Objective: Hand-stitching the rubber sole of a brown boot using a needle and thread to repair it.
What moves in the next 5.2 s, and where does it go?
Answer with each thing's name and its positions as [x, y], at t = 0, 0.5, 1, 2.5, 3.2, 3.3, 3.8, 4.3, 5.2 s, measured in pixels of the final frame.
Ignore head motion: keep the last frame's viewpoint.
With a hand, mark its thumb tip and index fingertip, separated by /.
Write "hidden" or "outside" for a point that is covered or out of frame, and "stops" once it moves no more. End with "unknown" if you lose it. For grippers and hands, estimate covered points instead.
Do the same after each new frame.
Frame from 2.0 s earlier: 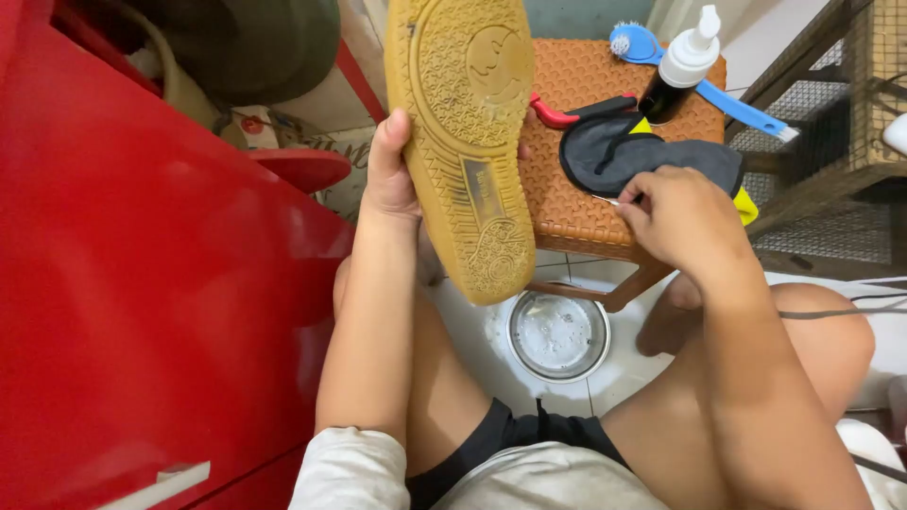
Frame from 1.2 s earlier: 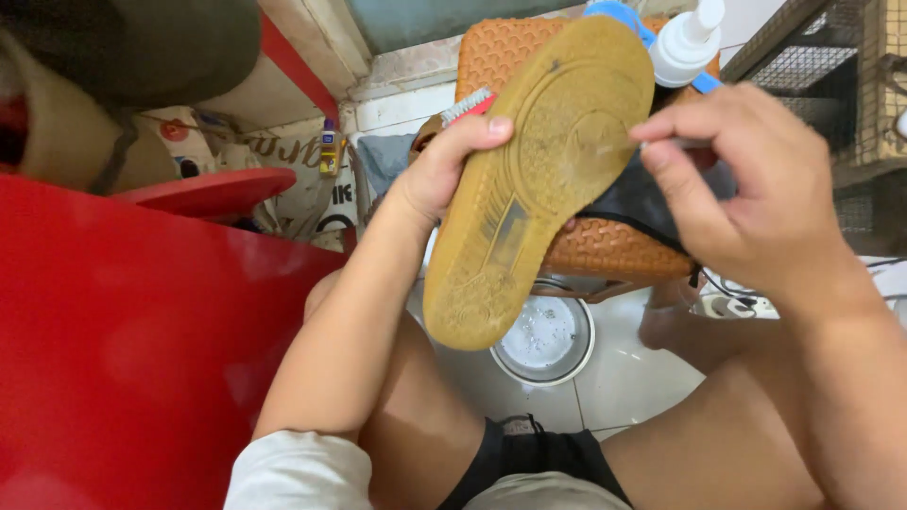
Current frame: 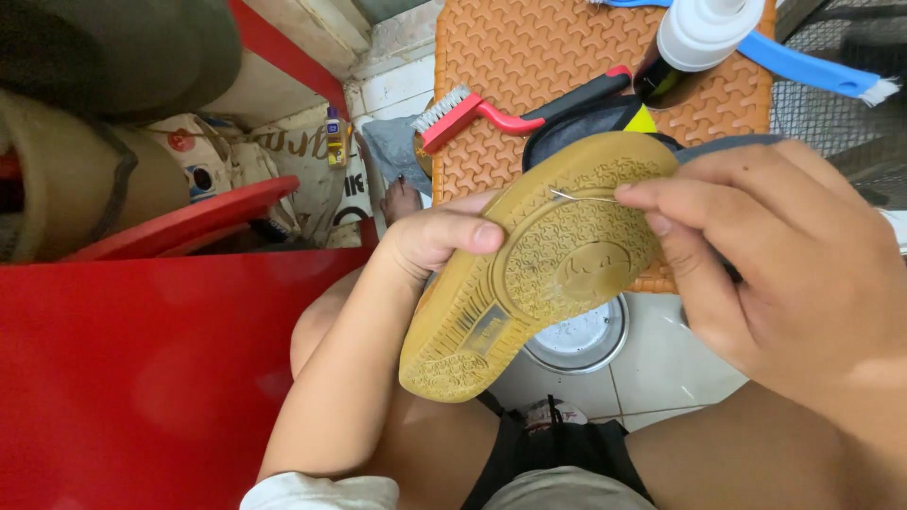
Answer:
left hand: [495, 242]/[568, 215] [488, 252]/[563, 222] stops
right hand: [665, 206]/[629, 193] [669, 215]/[633, 199] [667, 209]/[628, 196] [680, 217]/[634, 205] [679, 220]/[632, 203] [691, 221]/[634, 208] [679, 210]/[629, 198] [680, 203]/[636, 200] [673, 198]/[634, 191]

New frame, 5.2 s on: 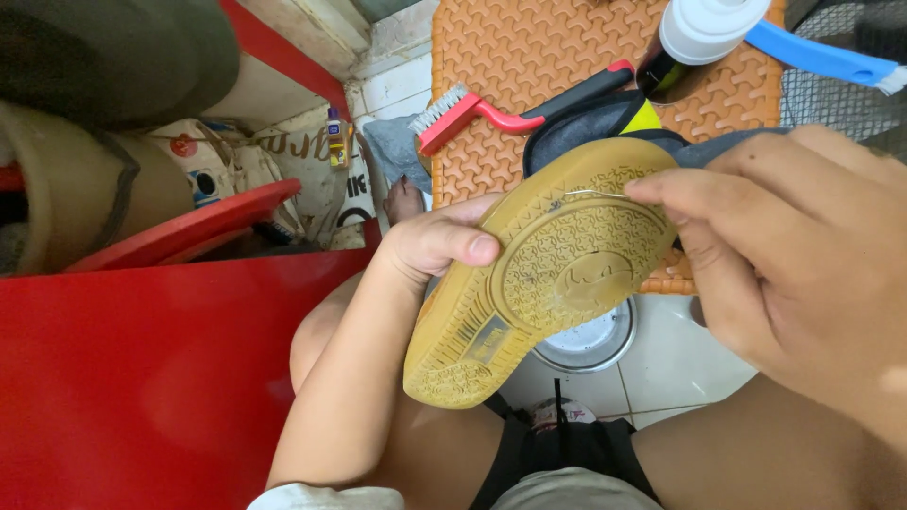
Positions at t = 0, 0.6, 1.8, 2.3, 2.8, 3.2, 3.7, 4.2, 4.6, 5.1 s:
thin double-ended metal pick: [636, 197] [635, 214] [652, 223] [656, 217] [672, 245] [671, 246] [673, 245] [674, 243] [671, 245] [690, 237]
left hand: [491, 254]/[568, 226] [491, 258]/[572, 230] [495, 244]/[562, 219] [493, 241]/[564, 214] [493, 238]/[571, 218] [491, 236]/[569, 212] [494, 238]/[572, 214] [494, 235]/[570, 212] stops
right hand: [679, 195]/[638, 189] [705, 222]/[636, 209] [686, 212]/[643, 214] [686, 209]/[653, 204] [696, 253]/[661, 227] [699, 255]/[662, 231] [702, 252]/[665, 232] [700, 247]/[666, 227] [698, 252]/[660, 233] [717, 236]/[683, 226]

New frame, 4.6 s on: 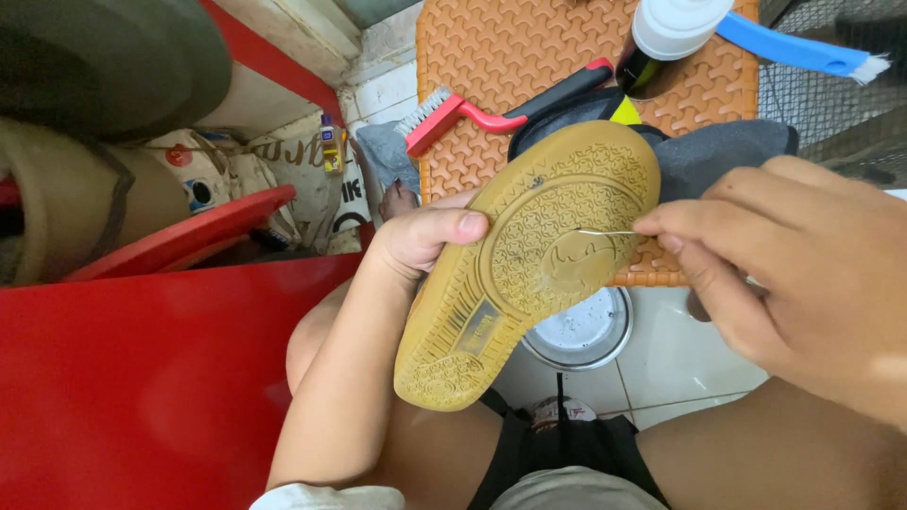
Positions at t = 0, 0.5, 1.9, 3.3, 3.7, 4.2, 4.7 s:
thin double-ended metal pick: [652, 235] [669, 226] [624, 210] [637, 204] [621, 221] stops
left hand: [480, 229]/[556, 211] [482, 225]/[551, 207] [491, 245]/[561, 199] [493, 248]/[562, 207] [489, 258]/[561, 208] stops
right hand: [678, 241]/[641, 224] [695, 224]/[663, 215] [650, 213]/[619, 199] [661, 202]/[634, 194] [650, 212]/[615, 213] [649, 207]/[622, 205] [652, 212]/[626, 204]

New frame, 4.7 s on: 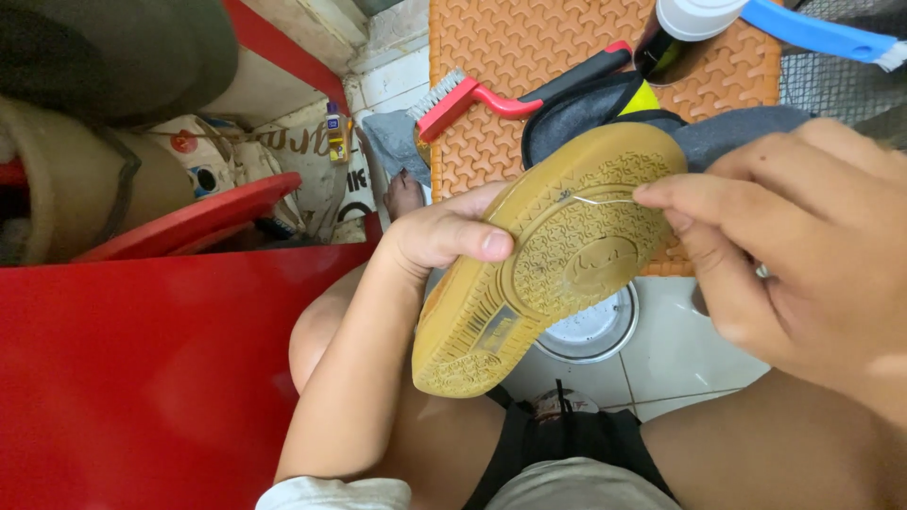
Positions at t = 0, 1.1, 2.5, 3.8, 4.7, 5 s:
brown boot with tan rubber sole: [540, 259] [540, 261] [540, 261] [536, 258] [439, 418] [448, 406]
thin double-ended metal pick: [646, 203] [647, 203] [643, 209] [670, 200] [520, 333] [518, 344]
left hand: [504, 249]/[576, 205] [505, 250]/[579, 208] [506, 251]/[580, 217] [494, 251]/[569, 206] [364, 391]/[418, 289] [350, 387]/[400, 273]
right hand: [673, 198]/[646, 190] [684, 200]/[646, 193] [669, 198]/[640, 201] [689, 199]/[670, 184] [520, 315]/[506, 320] [509, 336]/[493, 330]

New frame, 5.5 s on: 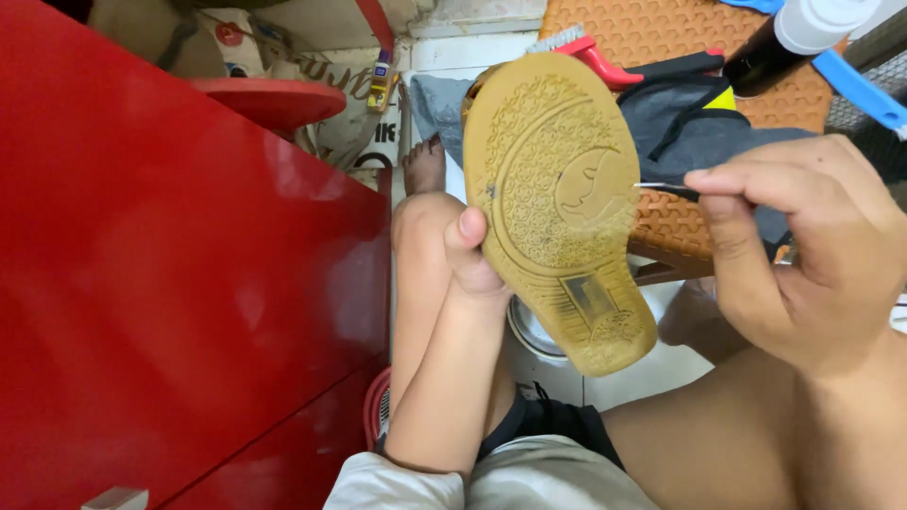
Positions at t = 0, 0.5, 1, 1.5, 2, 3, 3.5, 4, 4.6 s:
brown boot with tan rubber sole: [557, 215] [568, 236] [560, 226] [562, 227] [564, 228] [566, 228] [594, 234] [611, 249] [610, 248]
thin double-ended metal pick: [687, 191] [686, 213] [652, 206] [643, 215] [644, 215] [660, 204] [666, 211] [646, 218] [647, 219]
left hand: [476, 216]/[531, 142] [499, 246]/[549, 178] [485, 253]/[530, 175] [494, 254]/[535, 175] [494, 256]/[536, 177] [503, 253]/[544, 177] [542, 236]/[587, 174] [564, 236]/[614, 189] [562, 237]/[611, 191]
right hand: [719, 183]/[705, 180] [695, 203]/[680, 205] [666, 209]/[649, 195] [677, 215]/[641, 206] [674, 216]/[641, 210] [677, 207]/[660, 193] [681, 211]/[665, 201] [670, 224]/[639, 211] [678, 222]/[644, 209]

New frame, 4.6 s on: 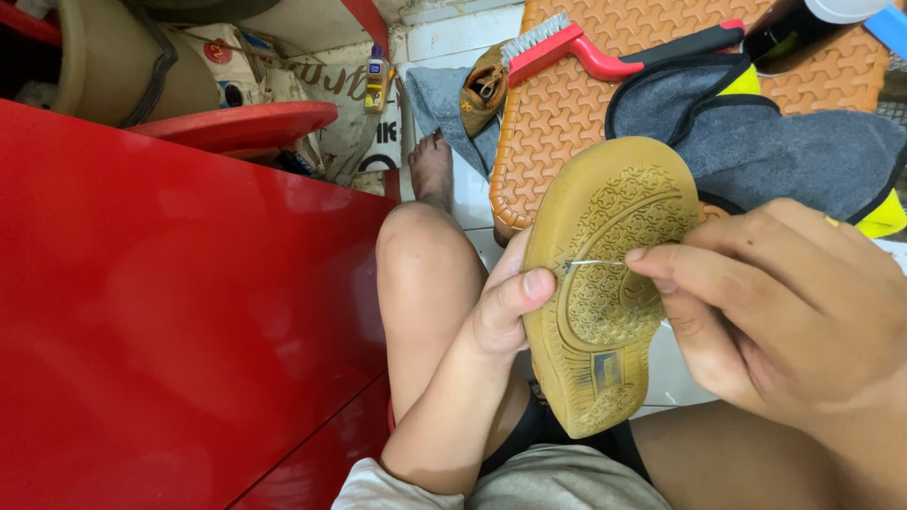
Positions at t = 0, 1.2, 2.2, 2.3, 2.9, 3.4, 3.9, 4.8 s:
brown boot with tan rubber sole: [607, 285] [534, 276] [471, 431] [473, 422] [469, 430] [476, 432] stops
thin double-ended metal pick: [641, 264] [655, 245] [521, 346] [513, 353] [525, 361] [548, 347] [545, 343] [539, 349]
left hand: [548, 280]/[608, 214] [448, 251]/[516, 199] [434, 325]/[490, 345] [437, 321]/[499, 337] [431, 332]/[510, 363] [459, 340]/[522, 378] [458, 342]/[519, 380] [466, 343]/[521, 388]
right hand: [677, 267]/[638, 252] [676, 235]/[655, 237] [503, 355]/[490, 354] [498, 364]/[488, 364] [520, 381]/[480, 387] [559, 369]/[502, 379] [549, 366]/[496, 372] [545, 371]/[496, 376]

